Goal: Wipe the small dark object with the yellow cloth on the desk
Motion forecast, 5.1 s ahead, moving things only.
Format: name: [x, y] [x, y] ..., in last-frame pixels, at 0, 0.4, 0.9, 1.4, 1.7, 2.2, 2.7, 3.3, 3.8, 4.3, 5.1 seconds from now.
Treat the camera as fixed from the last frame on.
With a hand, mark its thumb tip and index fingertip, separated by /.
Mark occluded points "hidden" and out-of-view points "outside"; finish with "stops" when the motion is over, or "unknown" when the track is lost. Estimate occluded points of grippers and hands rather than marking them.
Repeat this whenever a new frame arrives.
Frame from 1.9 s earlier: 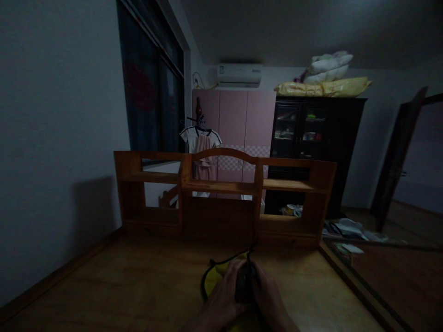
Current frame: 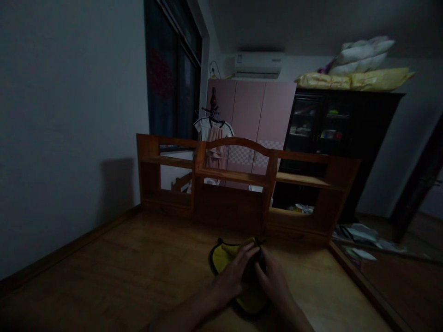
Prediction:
yellow cloth with dark trim: [237, 275] [238, 277] [240, 280] [240, 284] [240, 284] [239, 286] [241, 286] [240, 285] stops
left hand: [248, 282]/[258, 251] [250, 284]/[258, 249] [254, 285]/[256, 246] [251, 283]/[260, 251] [251, 286]/[262, 254] [250, 283]/[260, 253] [253, 283]/[260, 251] [250, 279]/[253, 247] [252, 286]/[252, 247] [252, 282]/[251, 245] [252, 282]/[251, 243]

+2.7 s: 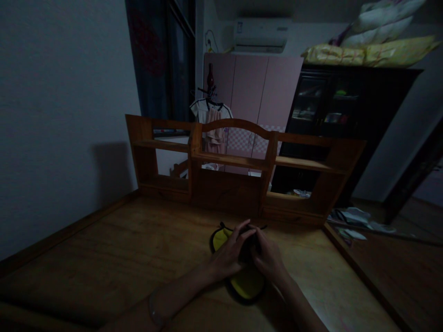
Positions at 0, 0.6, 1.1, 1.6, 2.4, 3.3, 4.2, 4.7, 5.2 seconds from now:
left hand: [248, 259]/[256, 231] [246, 256]/[249, 227] [248, 262]/[249, 228] [248, 259]/[248, 226] [248, 259]/[248, 224] [249, 261]/[252, 226] stops

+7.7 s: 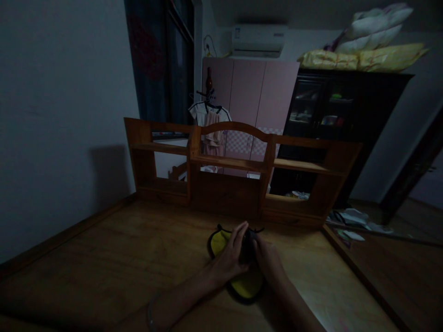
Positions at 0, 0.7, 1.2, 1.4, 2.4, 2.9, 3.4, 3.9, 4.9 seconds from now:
left hand: [248, 264]/[248, 225] [247, 258]/[245, 222] [246, 258]/[243, 221] [247, 258]/[244, 222] [248, 264]/[253, 228] [245, 255]/[245, 222] [246, 260]/[249, 226] [246, 257]/[246, 222] [249, 261]/[254, 230]
right hand: [254, 241]/[250, 239] [252, 240]/[248, 226] [253, 239]/[247, 230] [253, 242]/[248, 230] [250, 244]/[249, 229] [252, 245]/[248, 232] [251, 244]/[250, 230] [253, 239]/[254, 232] [252, 248]/[250, 228]

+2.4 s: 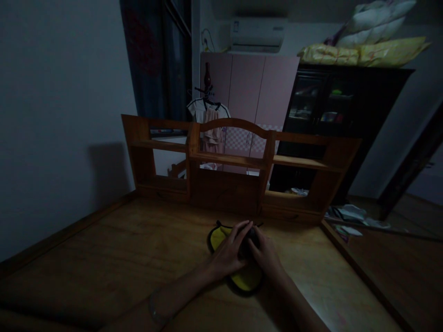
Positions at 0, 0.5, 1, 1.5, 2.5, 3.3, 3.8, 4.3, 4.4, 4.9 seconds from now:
yellow cloth with dark trim: [235, 255] [235, 254] [234, 254] [234, 255] [231, 253] [231, 256] [232, 252] [230, 249] stops
left hand: [248, 258]/[253, 223] [245, 249]/[245, 218] [246, 254]/[249, 221] [246, 251]/[245, 218] [249, 255]/[253, 225] [256, 259]/[250, 225] [251, 261]/[254, 226] [250, 252]/[248, 224] stops

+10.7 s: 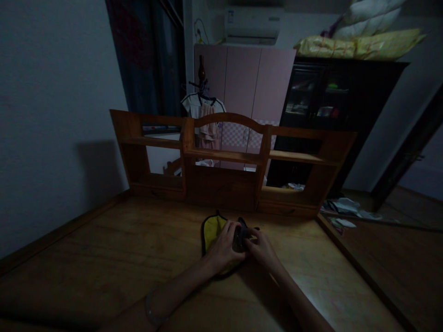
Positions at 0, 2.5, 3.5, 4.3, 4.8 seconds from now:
left hand: [247, 254]/[245, 229] [253, 259]/[248, 224] [248, 256]/[249, 222] [250, 257]/[252, 223] [251, 256]/[244, 216]
right hand: [246, 239]/[241, 232] [247, 242]/[240, 229] [245, 236]/[243, 221] [247, 239]/[247, 221] [249, 240]/[244, 234]

